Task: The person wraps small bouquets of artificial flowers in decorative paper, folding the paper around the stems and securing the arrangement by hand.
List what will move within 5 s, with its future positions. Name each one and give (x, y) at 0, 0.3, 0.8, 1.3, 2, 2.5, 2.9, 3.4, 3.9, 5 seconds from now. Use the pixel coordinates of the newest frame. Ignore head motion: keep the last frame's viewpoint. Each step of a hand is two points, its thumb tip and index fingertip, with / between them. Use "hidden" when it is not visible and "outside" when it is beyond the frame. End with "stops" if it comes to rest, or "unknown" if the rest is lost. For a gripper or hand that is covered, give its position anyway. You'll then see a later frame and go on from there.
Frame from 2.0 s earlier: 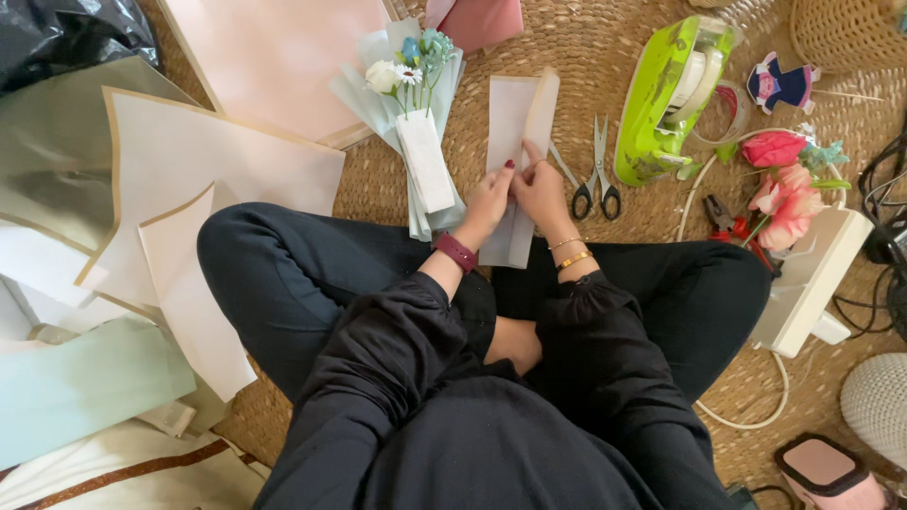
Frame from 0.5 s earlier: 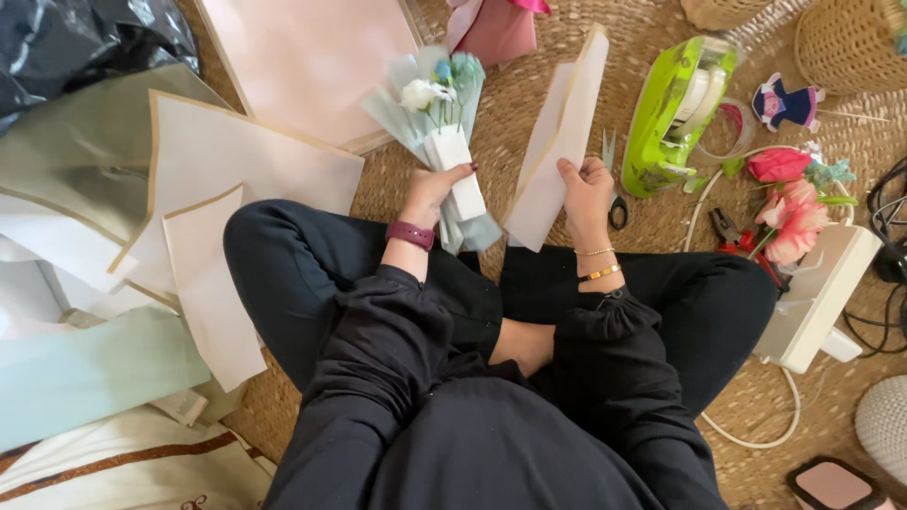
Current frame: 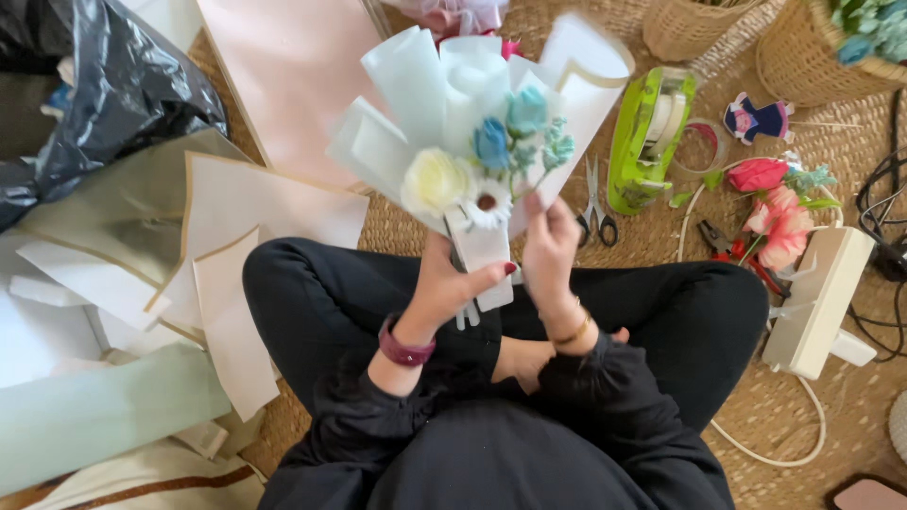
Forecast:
small blue and white flower bouquet in pale blue wrap: (461, 184) (448, 184) (448, 194) (445, 203) (438, 202) (447, 208) (435, 205) (438, 211) (408, 186) (392, 166)
white gold-edged wrapping paper piece: (574, 120) (594, 155) (601, 180) (608, 198) (581, 198) (564, 207) (541, 220) (561, 203) (568, 178) (559, 191)
left hand: (518, 278)/(476, 205) (506, 285)/(460, 206) (496, 303)/(464, 225) (482, 322)/(458, 236) (482, 310)/(444, 223) (501, 305)/(440, 220) (497, 302)/(438, 227) (500, 311)/(452, 233) (471, 280)/(432, 230) (529, 229)/(522, 216)
right hand: (534, 197)/(521, 204) (513, 244)/(510, 239) (504, 247)/(489, 234) (512, 253)/(511, 233) (591, 250)/(553, 189) (504, 257)/(494, 276) (505, 248)/(476, 271) (513, 247)/(495, 281) (562, 204)/(547, 219) (581, 203)/(580, 217)

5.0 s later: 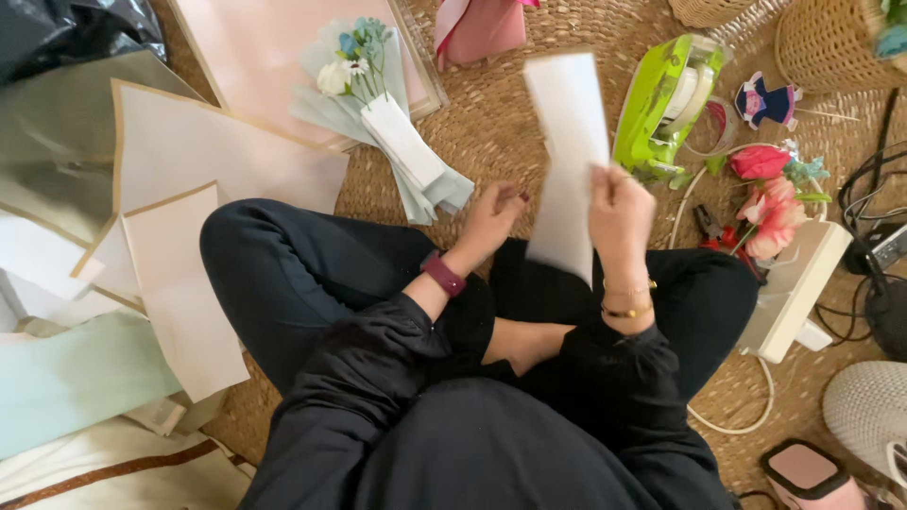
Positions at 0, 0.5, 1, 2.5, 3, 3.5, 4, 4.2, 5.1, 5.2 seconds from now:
white gold-edged wrapping paper piece: (570, 163) (515, 172) (523, 171) (502, 176) (507, 180) (505, 182) (509, 177) (511, 166) (523, 169) (526, 174)
black-handled scissors: (599, 198) (599, 198) (599, 198) (596, 166) (616, 161) (636, 186) stops
thin white paper strip: hidden hidden hidden hidden hidden hidden (887, 350) (770, 391) stops
left hand: (528, 200)/(519, 184) (488, 164)/(496, 176) (516, 177)/(509, 162) (489, 166)/(482, 163) (491, 167)/(482, 162) (490, 170)/(478, 168) (494, 167)/(482, 163) (494, 163)/(480, 160) (509, 155)/(499, 160) (514, 158)/(506, 162)
right hand: (593, 179)/(588, 194) (494, 213)/(500, 202) (491, 222)/(502, 204) (587, 184)/(597, 160) (596, 161)/(614, 151) (701, 169)/(700, 166) (877, 333)/outside (671, 236)/(714, 211) (529, 222)/(523, 178) (525, 220)/(521, 177)

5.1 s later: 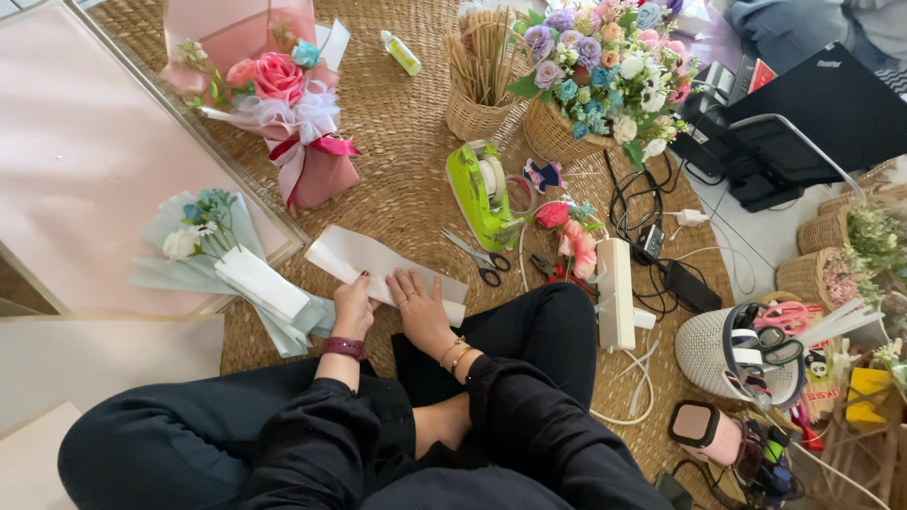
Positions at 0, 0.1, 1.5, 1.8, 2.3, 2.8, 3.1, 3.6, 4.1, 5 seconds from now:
white gold-edged wrapping paper piece: (385, 273) (390, 277) (378, 278) (372, 277) (365, 292) (389, 255) (391, 261) (392, 256) (392, 256) (430, 287)
left hand: (370, 266)/(364, 272) (376, 267)/(370, 272) (369, 268)/(379, 281) (374, 260)/(370, 261) (349, 248)/(345, 234) (403, 269)/(401, 261) (406, 276)/(406, 271) (408, 270)/(406, 269) (415, 272)/(409, 269) (438, 299)/(447, 290)
right hand: (407, 314)/(388, 281) (403, 314)/(386, 280) (395, 322)/(393, 273) (379, 324)/(389, 266) (387, 331)/(401, 331) (397, 299)/(400, 302) (398, 307)/(401, 304) (402, 326)/(410, 329) (398, 327)/(404, 327) (438, 278)/(439, 274)

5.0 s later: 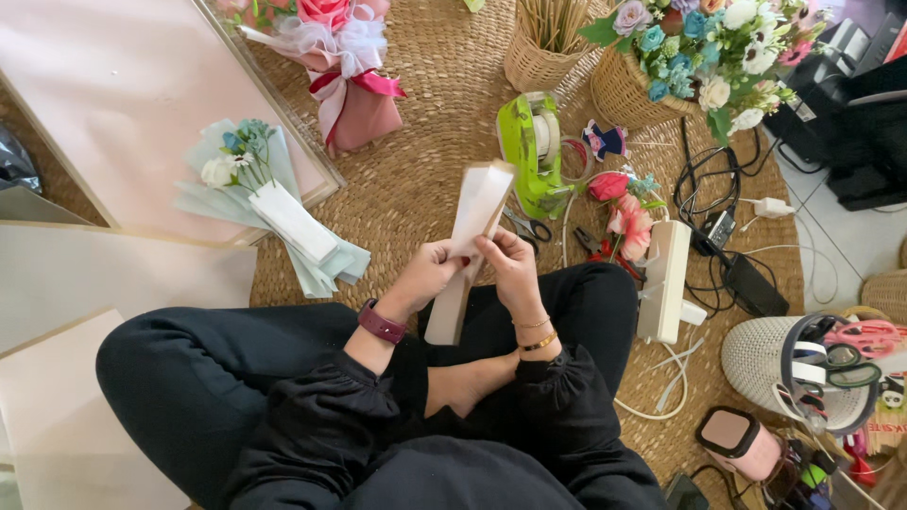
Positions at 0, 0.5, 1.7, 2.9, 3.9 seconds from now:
white gold-edged wrapping paper piece: (465, 252) (451, 260) (441, 269) (435, 271) (414, 262)
left hand: (472, 265)/(482, 257) (448, 232)/(450, 240) (432, 222)/(426, 223) (434, 223)/(440, 215) (415, 220)/(417, 210)
right hand: (474, 244)/(475, 239) (466, 252)/(464, 250) (450, 264)/(441, 273) (431, 274)/(438, 288) (424, 290)/(433, 300)

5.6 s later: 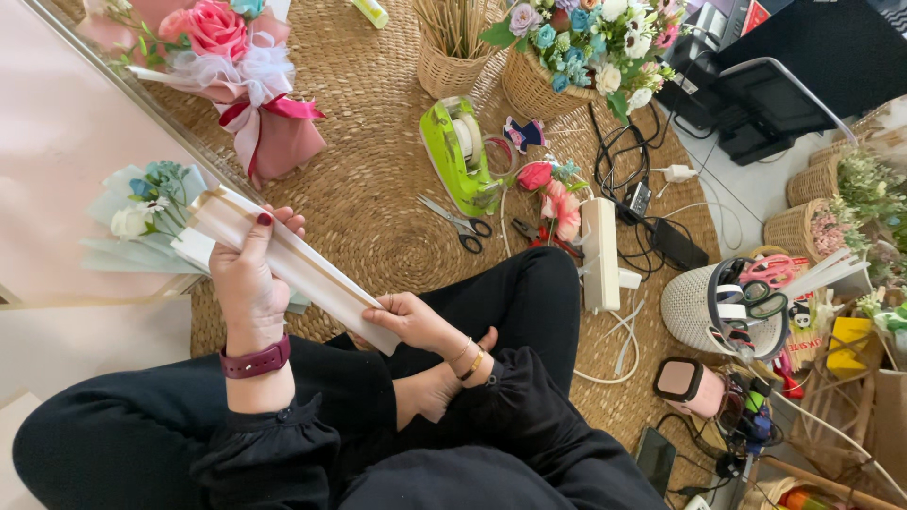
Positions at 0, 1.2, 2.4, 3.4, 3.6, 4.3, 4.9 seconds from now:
white gold-edged wrapping paper piece: (291, 266) (321, 250) (319, 249) (323, 254) (324, 250) (329, 249) (334, 273)
right hand: (355, 321)/(367, 337) (363, 300)/(370, 312) (359, 304)/(369, 317) (354, 306)/(362, 317) (360, 304)/(367, 312) (371, 297)/(373, 306) (358, 324)/(363, 328)

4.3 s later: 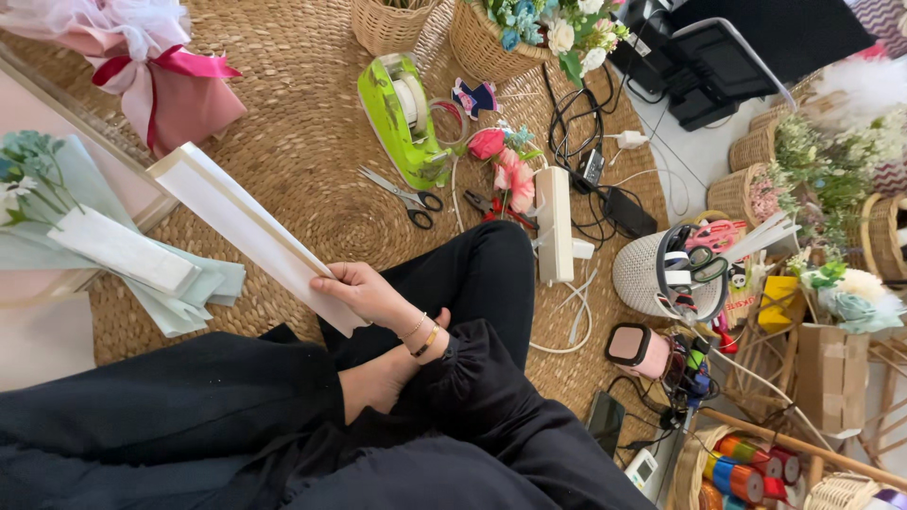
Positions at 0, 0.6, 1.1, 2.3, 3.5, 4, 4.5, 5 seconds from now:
small blue and white flower bouquet in pale blue wrap: (92, 231) (92, 231) (92, 231) (92, 231) (162, 210) (177, 203) (278, 177) (246, 174)
white gold-edged wrapping paper piece: (258, 238) (268, 265) (245, 286) (323, 261) (365, 230) (334, 288) (260, 270) (251, 276)
right hand: (313, 290)/(315, 299) (300, 319)/(307, 323) (298, 331)/(308, 330) (326, 275)/(331, 279) (369, 295)/(368, 295) (359, 358)/(366, 341) (289, 297)/(297, 293) (268, 291)/(283, 286)

